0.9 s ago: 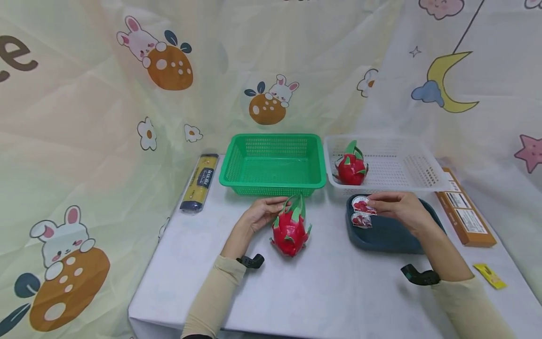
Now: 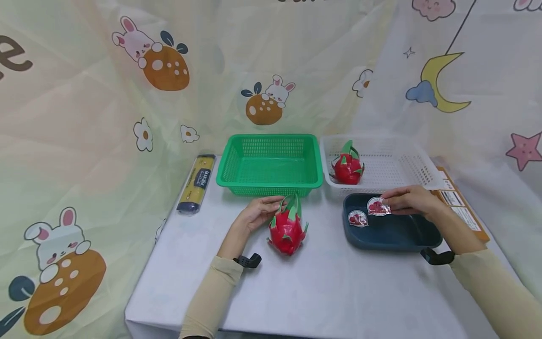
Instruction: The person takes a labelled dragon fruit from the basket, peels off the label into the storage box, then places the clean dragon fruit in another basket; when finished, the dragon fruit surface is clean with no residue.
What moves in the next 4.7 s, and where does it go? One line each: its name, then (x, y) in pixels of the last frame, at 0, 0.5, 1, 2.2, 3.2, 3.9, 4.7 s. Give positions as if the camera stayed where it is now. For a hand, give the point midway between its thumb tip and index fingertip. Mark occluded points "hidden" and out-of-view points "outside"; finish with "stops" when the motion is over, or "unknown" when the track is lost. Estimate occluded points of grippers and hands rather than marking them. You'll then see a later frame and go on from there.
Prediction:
red dragon fruit with green leaves: (286, 232) (287, 232) (287, 232) (288, 232) (286, 232) (289, 233) (336, 212)
round red and white sticker label: (378, 206) (381, 216) (378, 220) stops
left hand: (283, 203) (283, 203) (283, 203) (284, 202) (282, 202) (282, 200) (301, 196)
right hand: (386, 199) (388, 209) (387, 217) (354, 204) (303, 223) (306, 223) (356, 206)

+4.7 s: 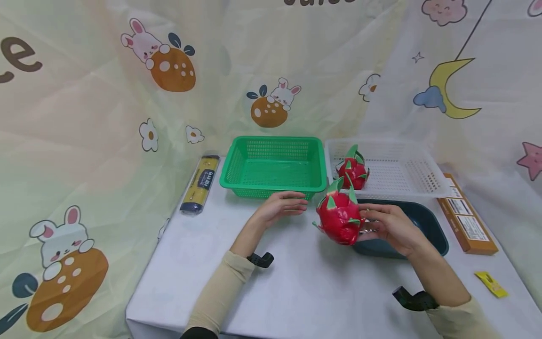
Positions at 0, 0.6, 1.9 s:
red dragon fruit with green leaves: (340, 218) (367, 191) (388, 164)
left hand: (304, 200) (324, 199) (337, 187)
right hand: (360, 212) (391, 182) (405, 154)

